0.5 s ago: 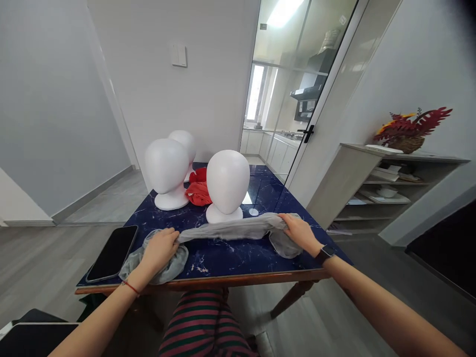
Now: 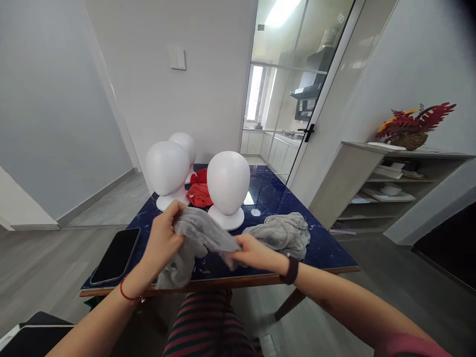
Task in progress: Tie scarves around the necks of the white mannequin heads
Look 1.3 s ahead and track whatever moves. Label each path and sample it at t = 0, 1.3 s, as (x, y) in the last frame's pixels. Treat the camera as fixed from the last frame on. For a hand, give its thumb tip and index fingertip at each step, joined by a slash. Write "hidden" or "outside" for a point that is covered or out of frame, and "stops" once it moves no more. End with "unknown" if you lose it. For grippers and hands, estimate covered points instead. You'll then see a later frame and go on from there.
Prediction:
gray scarf: (216, 238) (248, 122)
left hand: (186, 225)/(188, 220) (160, 152)/(165, 142)
right hand: (226, 252)/(225, 253) (297, 134)/(291, 138)

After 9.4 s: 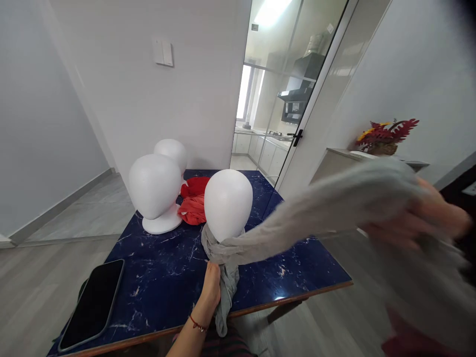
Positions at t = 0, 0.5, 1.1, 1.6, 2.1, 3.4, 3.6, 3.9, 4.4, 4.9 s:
gray scarf: hidden (199, 226) (217, 264) (224, 278) (231, 273) (228, 271) (229, 273) (223, 277) (223, 270) (223, 267)

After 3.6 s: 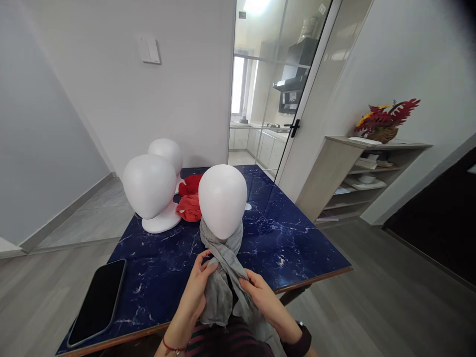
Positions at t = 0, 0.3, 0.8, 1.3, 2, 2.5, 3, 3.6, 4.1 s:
gray scarf: (227, 266) (221, 270) (221, 263) (221, 261) (224, 257) (223, 257) (217, 258) (232, 262) (230, 262)
left hand: (217, 261)/(212, 251) (213, 257)/(218, 260) (221, 253)/(223, 256) (220, 253)/(217, 254) (222, 263)/(223, 257) (221, 266)/(221, 261) (212, 268)/(210, 264) (230, 255)/(229, 252) (227, 259)/(228, 258)
right hand: (237, 278)/(232, 279) (232, 291)/(223, 292) (229, 263)/(225, 261) (232, 240)/(227, 238) (228, 261)/(228, 251) (233, 252)/(230, 245) (257, 203)/(258, 203) (239, 315)/(232, 311) (235, 253)/(236, 259)

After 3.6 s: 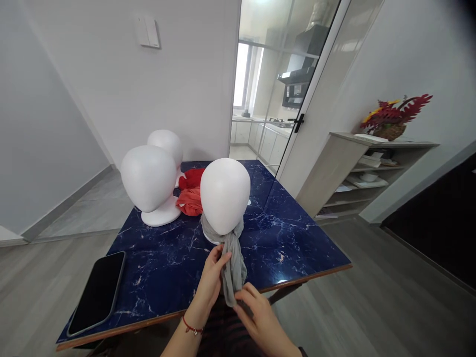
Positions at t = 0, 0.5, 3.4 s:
gray scarf: (232, 258) (230, 257) (255, 175)
left hand: (231, 251)/(230, 247) (227, 255)/(229, 254) (237, 230)/(240, 219)
right hand: (238, 310)/(232, 306) (236, 249)/(236, 255) (265, 169)/(265, 172)

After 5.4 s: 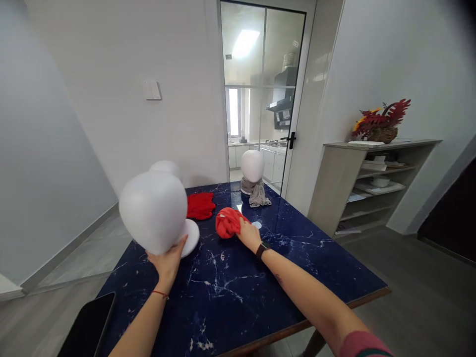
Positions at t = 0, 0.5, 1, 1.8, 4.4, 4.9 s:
white mannequin head: (155, 213) hidden hidden (192, 217) stops
coral red scarf: (228, 222) (236, 220) (238, 216) (238, 219) (227, 281) (205, 330)
right hand: (235, 230)/(238, 220) (242, 226)/(247, 219) (244, 224)/(248, 217) (253, 217)/(251, 212) (288, 205)/(288, 199) (265, 305)/(251, 288)

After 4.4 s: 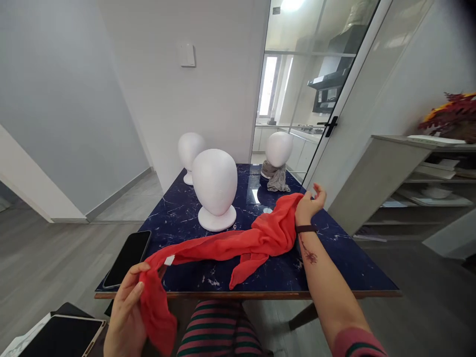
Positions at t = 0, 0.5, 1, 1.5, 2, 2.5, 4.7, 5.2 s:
coral red scarf: (238, 243) (215, 273) (235, 222) (249, 254) (240, 180) (234, 130) (219, 240) (216, 264)
right hand: (309, 192)/(311, 187) (267, 270)/(257, 255) (291, 199)/(280, 194) (271, 226)/(263, 220) unknown

